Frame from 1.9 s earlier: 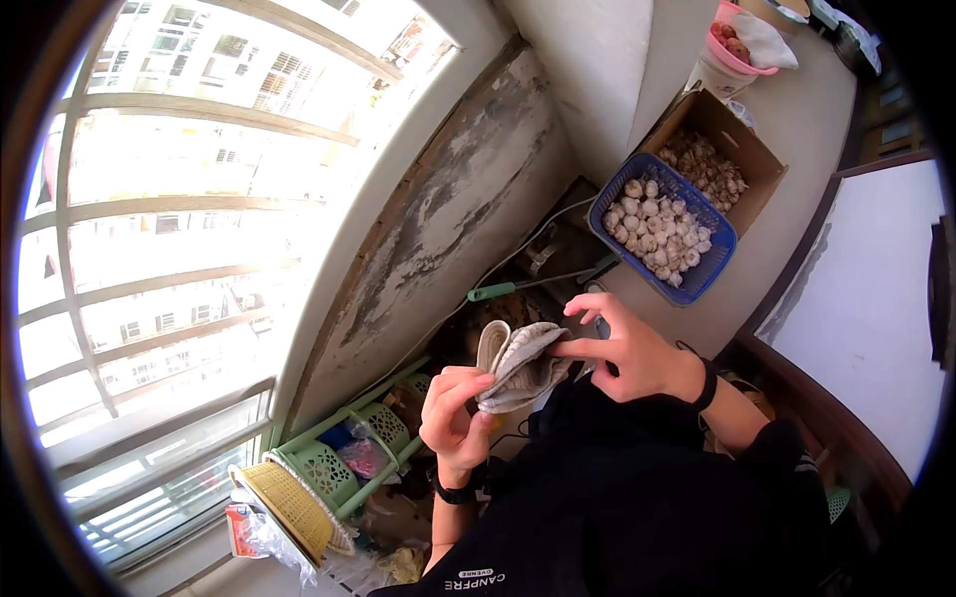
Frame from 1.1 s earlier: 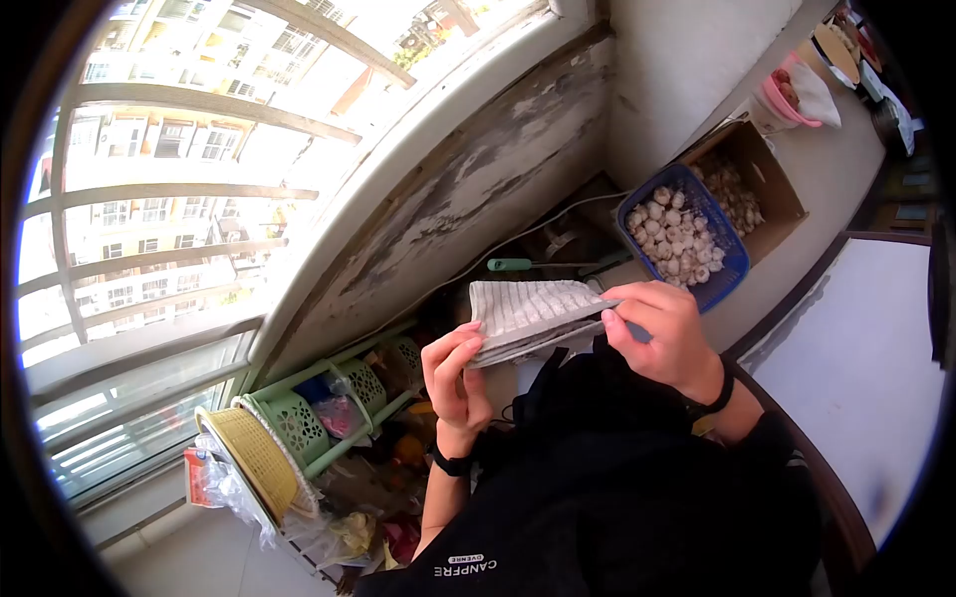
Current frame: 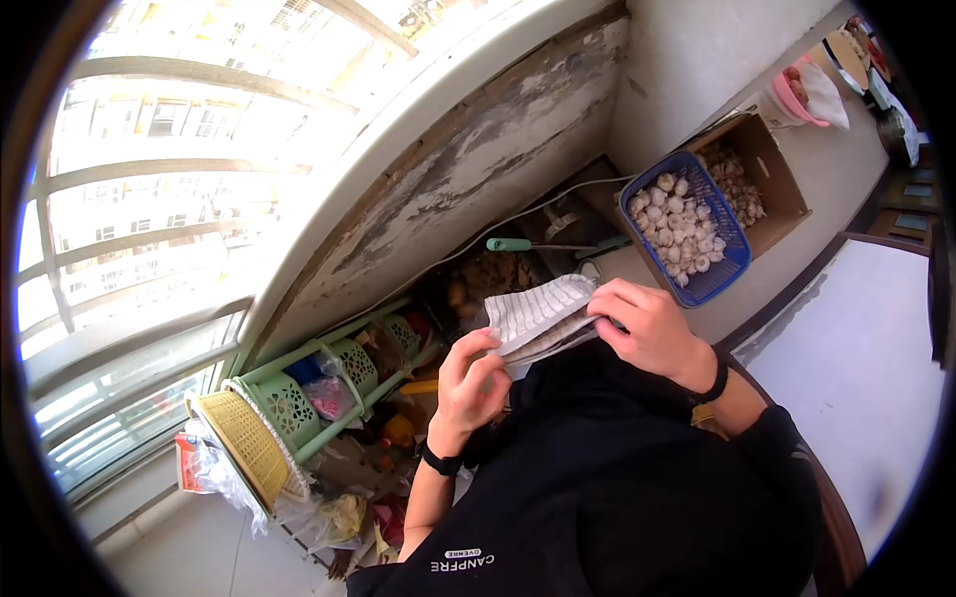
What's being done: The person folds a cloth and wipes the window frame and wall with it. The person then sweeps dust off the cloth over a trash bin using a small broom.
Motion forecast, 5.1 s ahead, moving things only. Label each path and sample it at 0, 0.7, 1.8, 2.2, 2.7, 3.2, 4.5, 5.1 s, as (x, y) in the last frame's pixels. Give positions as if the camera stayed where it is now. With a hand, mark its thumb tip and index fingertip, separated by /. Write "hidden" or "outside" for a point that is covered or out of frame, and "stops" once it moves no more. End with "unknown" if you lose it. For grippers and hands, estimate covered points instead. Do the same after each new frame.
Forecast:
grey striped cloth: (542, 318) (542, 340) (354, 448) (371, 425) (570, 150) outside hidden hidden
left hand: (495, 366)/(501, 359) (486, 370)/(491, 365) (337, 459)/(322, 455) (334, 385)/(321, 362) (584, 254)/(560, 151) (606, 1)/outside unknown
right hand: (599, 320)/(599, 315) (612, 339)/(597, 320) (390, 467)/(397, 453) (379, 422)/(368, 395) (572, 183)/(549, 155) outside unknown

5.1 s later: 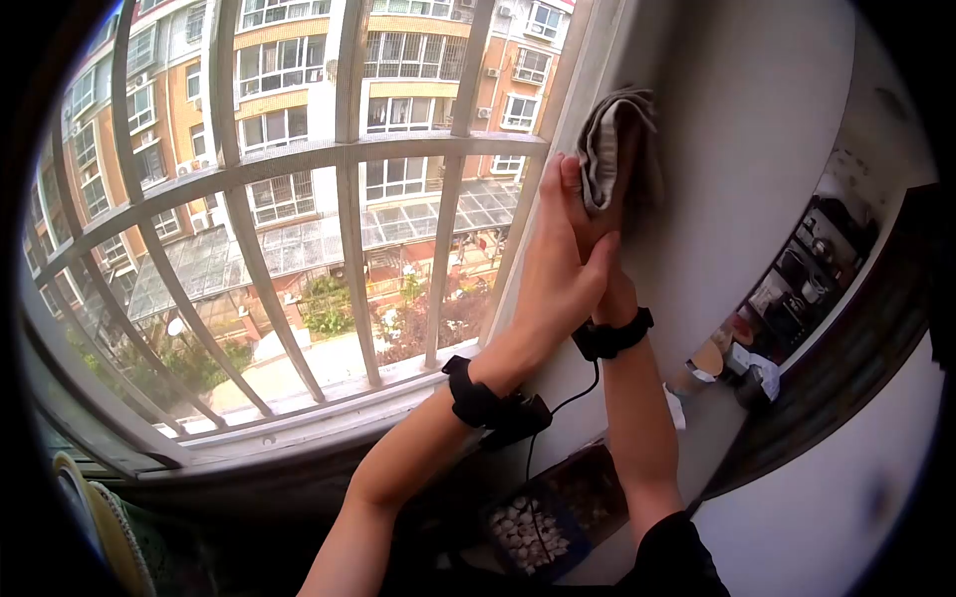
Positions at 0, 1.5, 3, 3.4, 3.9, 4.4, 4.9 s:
grey striped cloth: (615, 146) (539, 305) (448, 541) outside outside (479, 565) (564, 378)
left hand: (605, 235)/(564, 157) (560, 382)/(534, 327) (453, 591)/(442, 553) outside outside (444, 546)/(436, 536) (547, 381)/(521, 348)
right hand: (559, 200)/(618, 148) (514, 321)/(540, 278) (498, 528)/(453, 519) outside/(445, 578) outside (495, 567)/(496, 560) (571, 379)/(581, 370)

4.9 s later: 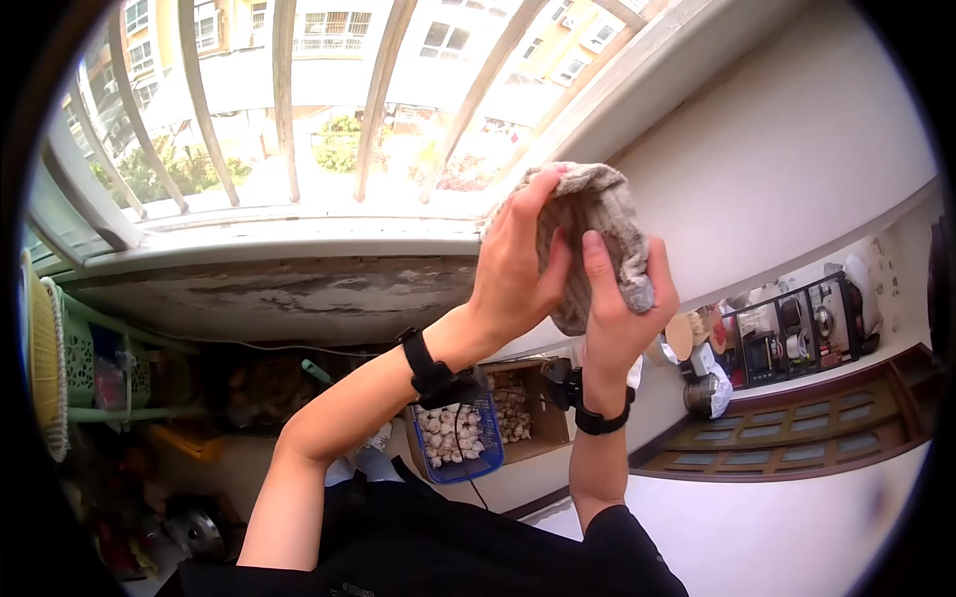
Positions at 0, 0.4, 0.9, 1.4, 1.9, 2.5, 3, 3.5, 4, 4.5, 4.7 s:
grey striped cloth: (586, 231) (645, 70) (514, 199) (521, 190) (492, 222) (551, 150) (481, 238) (695, 75) (538, 213) (620, 151) (565, 182)
left hand: (561, 232)/(554, 166) (654, 117)/(656, 69) (536, 232)/(528, 196) (545, 232)/(540, 191) (510, 246)/(507, 219) (565, 189)/(568, 155) (477, 278)/(483, 244) (679, 113)/(720, 94) (513, 239)/(542, 220) (577, 186)/(612, 151) (534, 211)/(564, 183)
right hand: (592, 237)/(607, 234) (645, 36)/(688, 51) (516, 183)/(541, 180) (533, 169)/(561, 179) (499, 204)/(523, 213) (565, 123)/(595, 143) (488, 228)/(507, 231) (721, 114)/(730, 86) (540, 241)/(555, 219) (594, 166)/(646, 152) (547, 203)/(594, 187)

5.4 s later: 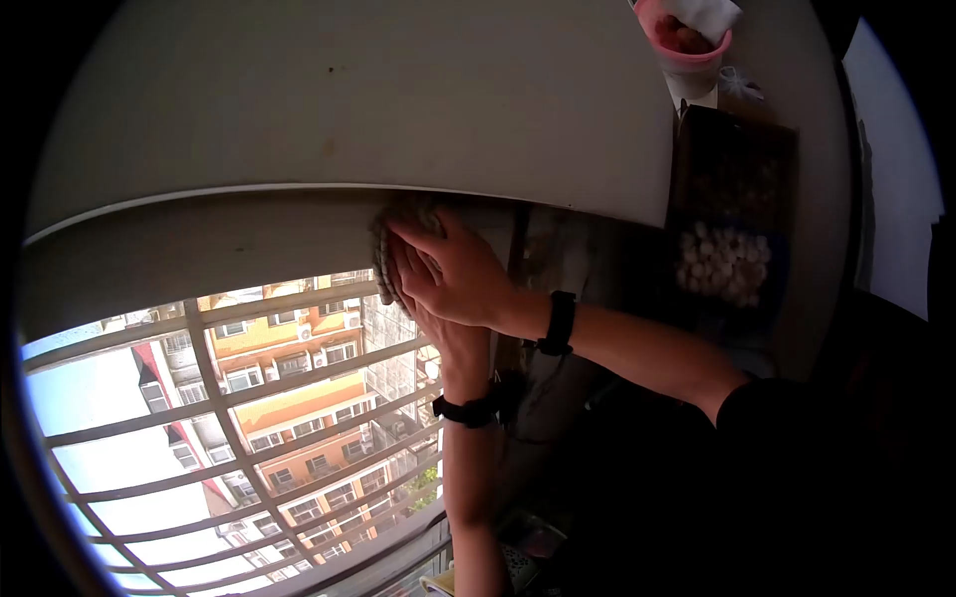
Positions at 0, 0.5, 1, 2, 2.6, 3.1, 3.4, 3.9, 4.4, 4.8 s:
grey striped cloth: (403, 246) (472, 241) (415, 241) (426, 279) (453, 236) (413, 245) (436, 248) (450, 239) (416, 237) (446, 247)
left hand: (471, 261)/(448, 227) (514, 263)/(494, 229) (465, 266)/(446, 219) (471, 301)/(447, 267) (492, 272)/(477, 235) (468, 273)/(438, 234) (474, 272)/(453, 232) (495, 266)/(479, 232) (464, 261)/(439, 228) (486, 269)/(455, 236)
right hand: (413, 275)/(395, 224) (482, 243)/(483, 221) (426, 253)/(420, 223) (435, 293)/(427, 269) (464, 260)/(464, 223) (422, 276)/(424, 228) (440, 261)/(439, 239) (456, 250)/(458, 223) (430, 254)/(428, 216) (456, 272)/(449, 230)

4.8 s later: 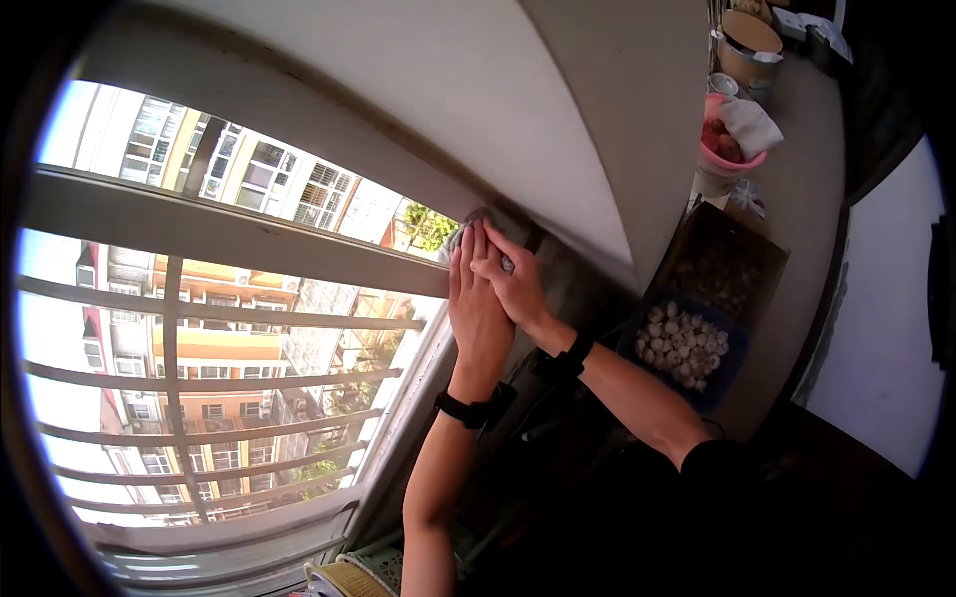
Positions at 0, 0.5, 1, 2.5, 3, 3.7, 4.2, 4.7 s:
grey striped cloth: (475, 234) (110, 123) (344, 184) (318, 233) (432, 423) (490, 519) (502, 526) (514, 478)
left hand: (504, 270)/(490, 228) (198, 118)/(119, 90) (422, 208)/(357, 162) (402, 234)/(338, 229) (483, 440)/(429, 408) (491, 539)/(466, 524) (509, 552)/(495, 549) (529, 503)/(524, 493)
right hand: (478, 262)/(482, 221) (108, 177)/(126, 76) (358, 204)/(343, 144) (328, 260)/(308, 237) (416, 402)/(378, 377) (522, 515)/(506, 497) (517, 518)/(508, 492) (531, 476)/(522, 473)

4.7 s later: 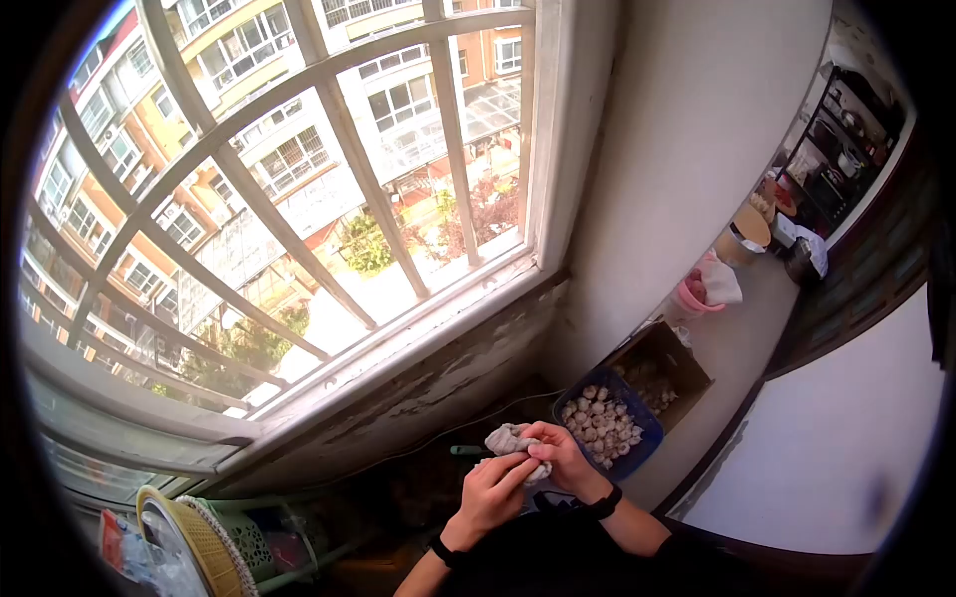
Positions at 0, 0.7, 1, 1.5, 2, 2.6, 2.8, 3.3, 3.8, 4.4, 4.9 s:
grey striped cloth: (517, 446) (610, 130) (583, 168) (578, 160) (593, 118) (585, 147) (595, 102) (601, 105) (584, 155) (587, 141) (591, 123)
left hand: (519, 478)/(537, 456) (623, 152)/(591, 138) (592, 190)/(571, 174) (592, 178)/(573, 168) (642, 166)/(576, 136) (634, 189)/(577, 158) (649, 147)/(592, 118) (650, 144)/(592, 114) (620, 200)/(569, 167) (627, 197)/(569, 158) (637, 173)/(580, 139)
right hand: (532, 448)/(523, 445) (597, 128)/(615, 98) (578, 167)/(590, 136) (578, 152)/(581, 131) (592, 117)/(590, 93) (584, 147)/(583, 124) (597, 100)/(595, 72) (592, 115)/(597, 76) (571, 160)/(578, 127) (583, 137)/(581, 110) (587, 122)/(586, 89)

